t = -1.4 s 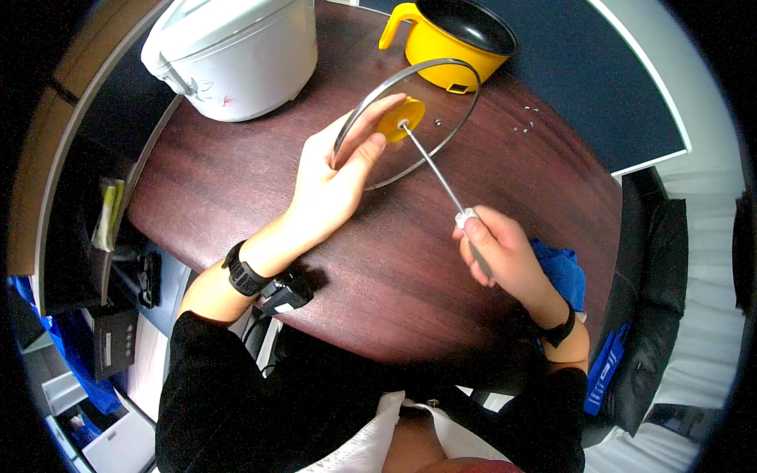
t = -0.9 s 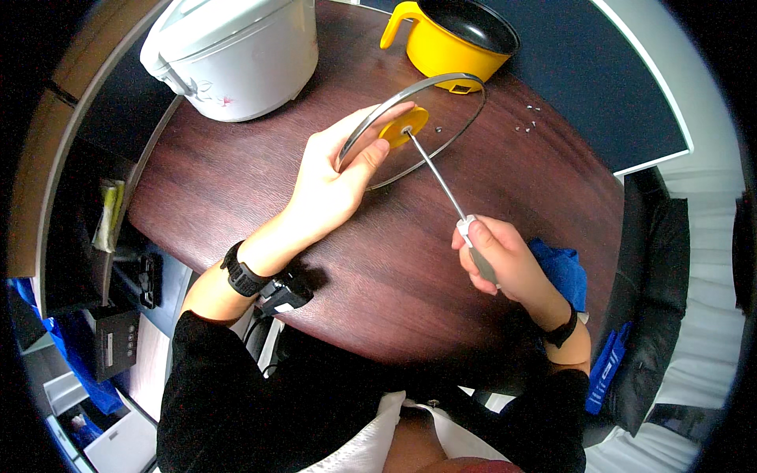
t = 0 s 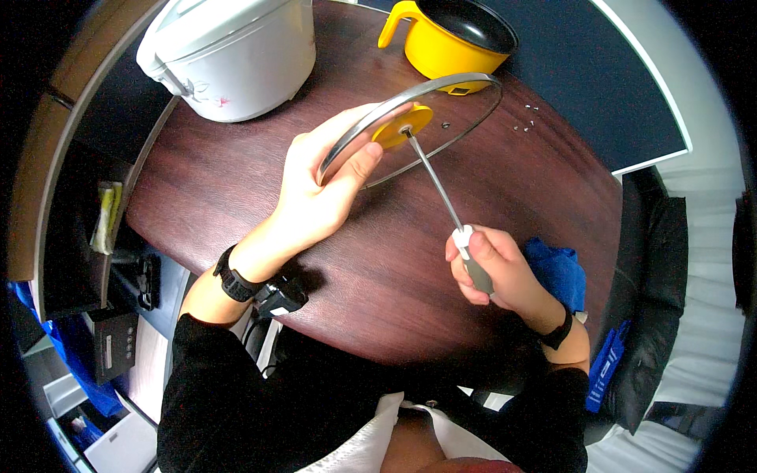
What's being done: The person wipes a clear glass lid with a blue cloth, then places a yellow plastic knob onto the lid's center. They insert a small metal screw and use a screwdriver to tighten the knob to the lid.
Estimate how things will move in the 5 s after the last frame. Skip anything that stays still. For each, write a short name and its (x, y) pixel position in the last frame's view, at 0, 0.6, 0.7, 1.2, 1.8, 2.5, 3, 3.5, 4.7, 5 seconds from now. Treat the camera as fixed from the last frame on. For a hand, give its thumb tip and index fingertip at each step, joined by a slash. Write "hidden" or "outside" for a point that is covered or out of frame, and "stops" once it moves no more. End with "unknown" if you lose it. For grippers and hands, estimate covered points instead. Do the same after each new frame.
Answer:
glass lid with yellow knob: (407, 128) (408, 125) (411, 130) (405, 124) (410, 138) (407, 138) (402, 136) (405, 146) (396, 138) (396, 141)
screwdriver with gray and white handle: (455, 220) (477, 199) (474, 205) (458, 219) (462, 211) (466, 209) (451, 221) (468, 209) (456, 218) (471, 214)
left hand: (377, 144)/(395, 107) (384, 143)/(400, 101) (387, 147)/(402, 106) (380, 143)/(395, 99) (387, 149)/(404, 115) (379, 149)/(404, 113) (371, 156)/(396, 111) (377, 156)/(404, 122) (361, 151)/(390, 108) (357, 143)/(388, 109)
right hand: (471, 228)/(450, 259) (477, 220)/(491, 216) (473, 227)/(485, 224) (474, 221)/(453, 257) (460, 231)/(471, 235) (465, 231)/(482, 232) (462, 224)/(449, 256) (468, 230)/(485, 232) (465, 221)/(461, 248) (476, 230)/(489, 224)

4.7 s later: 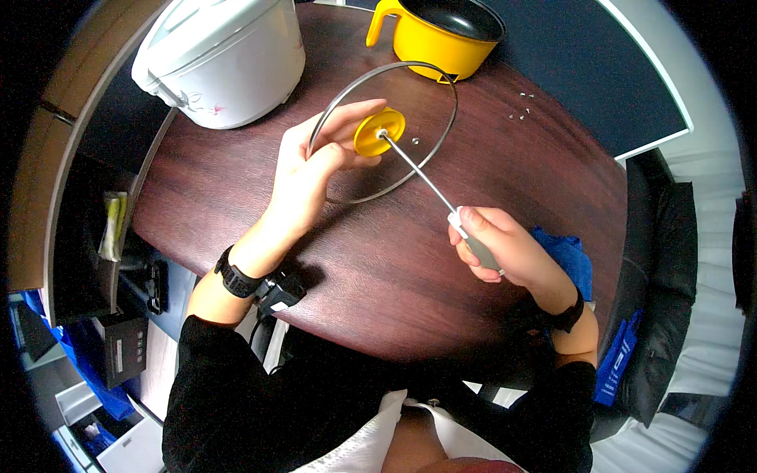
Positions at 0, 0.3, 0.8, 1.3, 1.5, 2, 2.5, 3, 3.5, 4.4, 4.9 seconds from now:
glass lid with yellow knob: (382, 132) (382, 135) (380, 137) (381, 138) (381, 139) (383, 139) (405, 125) (397, 126) (399, 131) (398, 136) (384, 132)
screwdriver with gray and white handle: (451, 209) (465, 204) (474, 204) (464, 194) (455, 200) (452, 198) (471, 193) (463, 201) (471, 202) (472, 193) (470, 178)
left hand: (347, 147)/(375, 104) (342, 140)/(374, 105) (339, 130)/(373, 108) (346, 131)/(376, 107) (346, 137)/(377, 110) (347, 140)/(380, 112) (360, 173)/(385, 102) (367, 146)/(384, 108) (368, 161)/(391, 108) (384, 147)/(406, 113) (366, 142)/(389, 113)
right hand: (459, 211)/(458, 239) (471, 220)/(485, 213) (485, 229)/(489, 201) (481, 218)/(484, 191) (467, 225)/(469, 198) (461, 223)/(466, 198) (468, 217)/(476, 201) (475, 207)/(460, 219) (482, 203)/(463, 211) (483, 194)/(473, 198) (480, 195)/(476, 184)

